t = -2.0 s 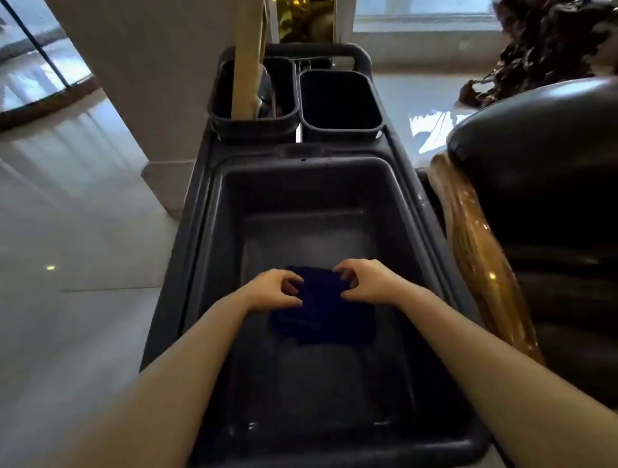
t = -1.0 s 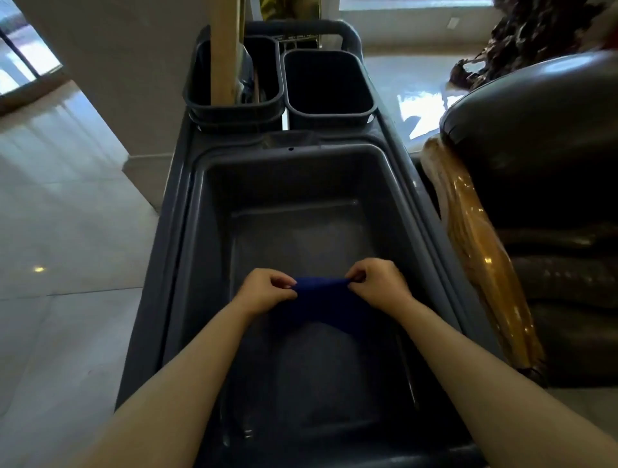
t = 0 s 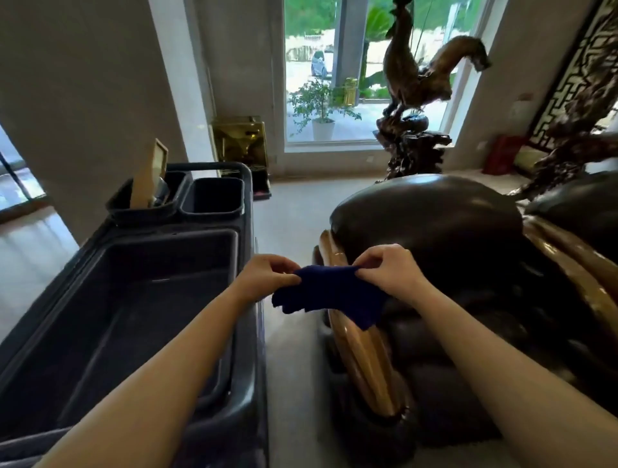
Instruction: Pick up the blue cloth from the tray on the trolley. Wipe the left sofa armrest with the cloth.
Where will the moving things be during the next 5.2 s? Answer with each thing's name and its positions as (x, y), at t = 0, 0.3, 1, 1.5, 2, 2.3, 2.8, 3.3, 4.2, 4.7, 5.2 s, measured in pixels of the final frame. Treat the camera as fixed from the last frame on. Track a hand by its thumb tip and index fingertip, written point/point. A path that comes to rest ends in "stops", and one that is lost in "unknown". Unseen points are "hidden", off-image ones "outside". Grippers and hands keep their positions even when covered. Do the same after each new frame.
blue cloth: (330, 291) (391, 313) (367, 311) (370, 321) (365, 317) (357, 301) (343, 273) (338, 255) (346, 258) (382, 235) (490, 239)
left hand: (297, 280)/(302, 273) (355, 306)/(364, 300) (350, 313)/(355, 306) (358, 314)/(345, 302) (358, 310)/(344, 301) (351, 292)/(338, 284) (338, 261)/(327, 254) (336, 244)/(324, 237) (336, 254)/(337, 252) (368, 231)/(368, 224) (465, 220)/(470, 217)
right hand: (355, 272)/(350, 268) (406, 299)/(408, 295) (381, 311)/(379, 306) (377, 315)/(383, 302) (363, 305)/(373, 293) (354, 289)/(363, 278) (342, 259)/(356, 254) (343, 244)/(355, 247) (355, 254)/(355, 253) (390, 226)/(389, 225) (506, 221)/(506, 218)

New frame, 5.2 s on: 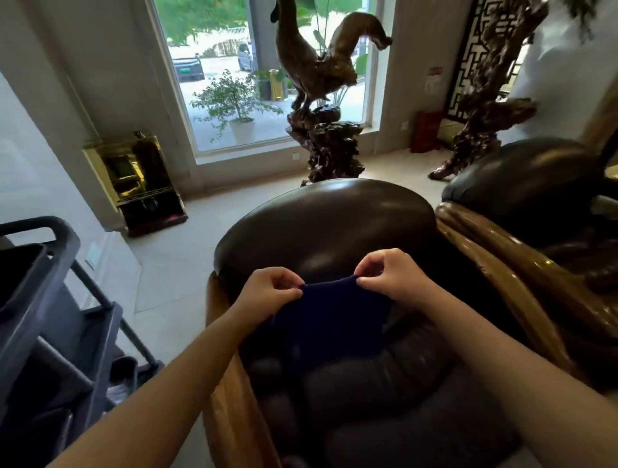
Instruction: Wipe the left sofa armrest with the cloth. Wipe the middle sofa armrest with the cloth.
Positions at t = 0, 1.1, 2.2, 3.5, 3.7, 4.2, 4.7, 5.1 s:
blue cloth: (330, 323) outside (543, 291) (504, 271) (490, 261) (470, 250) (465, 241) (471, 243)
left hand: (301, 291)/(307, 286) outside (514, 277)/(517, 274) (489, 259)/(474, 250) (475, 248)/(463, 240) (457, 236)/(445, 227) (455, 236)/(453, 235) (462, 238)/(461, 238)
right hand: (357, 283)/(354, 280) outside (531, 270)/(532, 267) (491, 256)/(488, 244) (477, 245)/(478, 234) (458, 232)/(457, 224) (467, 234)/(463, 233) (474, 238)/(471, 237)

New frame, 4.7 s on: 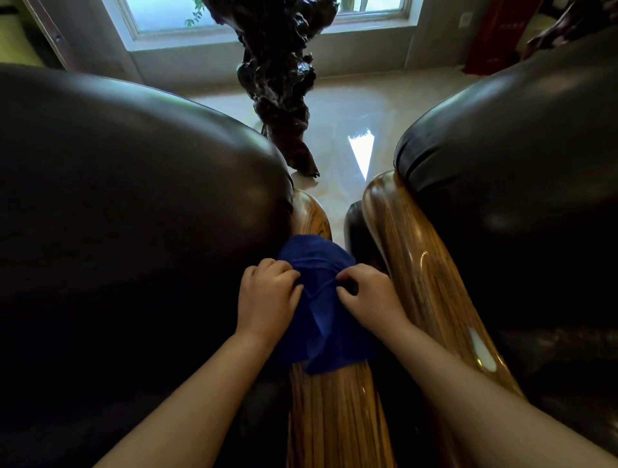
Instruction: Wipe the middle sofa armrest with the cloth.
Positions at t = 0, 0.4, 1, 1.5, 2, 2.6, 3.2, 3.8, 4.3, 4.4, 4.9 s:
blue cloth: (321, 304) (326, 320) (516, 398) hidden outside outside (488, 385) (442, 288) (429, 271) (429, 272) (441, 309)
left hand: (297, 286)/(296, 279) (298, 302)/(302, 298) (411, 323)/(422, 300) unknown
right hand: (339, 284)/(334, 277) (348, 304)/(345, 295) outside unknown

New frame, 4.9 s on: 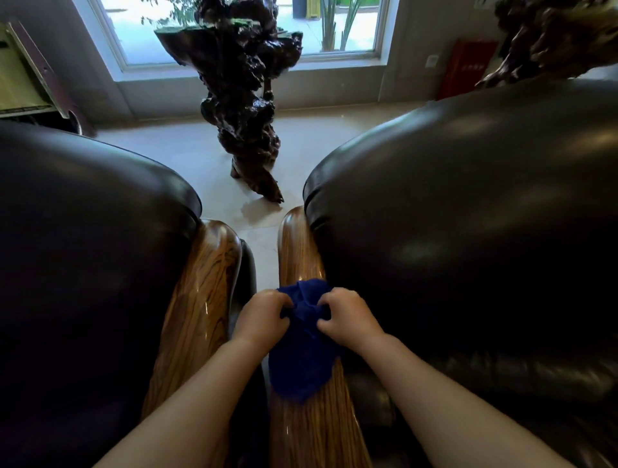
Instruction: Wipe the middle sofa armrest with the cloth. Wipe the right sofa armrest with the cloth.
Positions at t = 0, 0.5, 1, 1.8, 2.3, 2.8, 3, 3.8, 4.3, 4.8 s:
blue cloth: (304, 338) (327, 372) outside outside hidden hidden hidden outside outside outside
left hand: (287, 313)/(296, 305) (298, 348)/(306, 337) outside outside unknown
right hand: (317, 318)/(316, 311) (360, 331)/(350, 318) outside outside unknown

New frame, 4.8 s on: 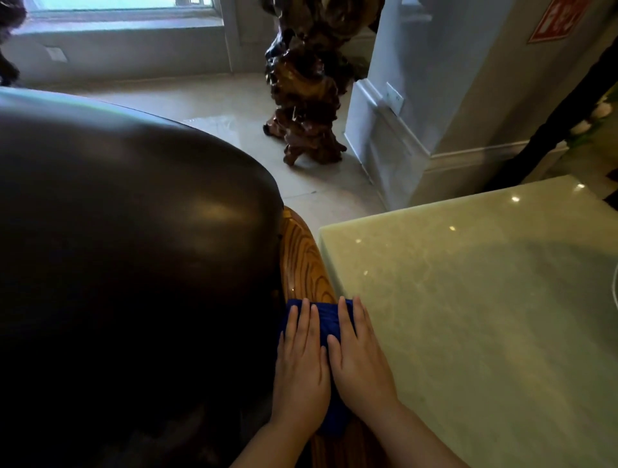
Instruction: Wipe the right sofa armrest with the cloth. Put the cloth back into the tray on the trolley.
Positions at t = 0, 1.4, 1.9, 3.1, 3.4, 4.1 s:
blue cloth: (327, 362) (358, 417) outside hidden hidden hidden
left hand: (321, 340)/(307, 305) (328, 401)/(341, 382) unknown
right hand: (330, 331)/(344, 293) (392, 387)/(377, 382) (445, 453)/(411, 445) unknown

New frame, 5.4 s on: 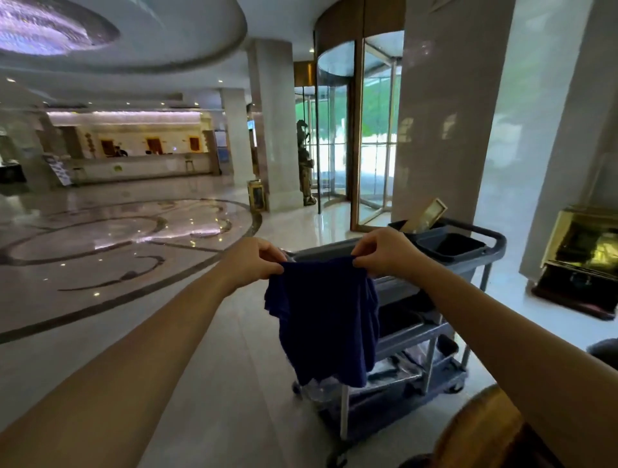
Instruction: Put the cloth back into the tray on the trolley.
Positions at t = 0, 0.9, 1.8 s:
blue cloth: (324, 320) (331, 227) (351, 255)
left hand: (282, 269)/(288, 262) (319, 207)/(321, 205) (349, 242)/(353, 242)
right hand: (354, 262)/(353, 261) (352, 207)/(350, 207) (371, 252)/(370, 251)

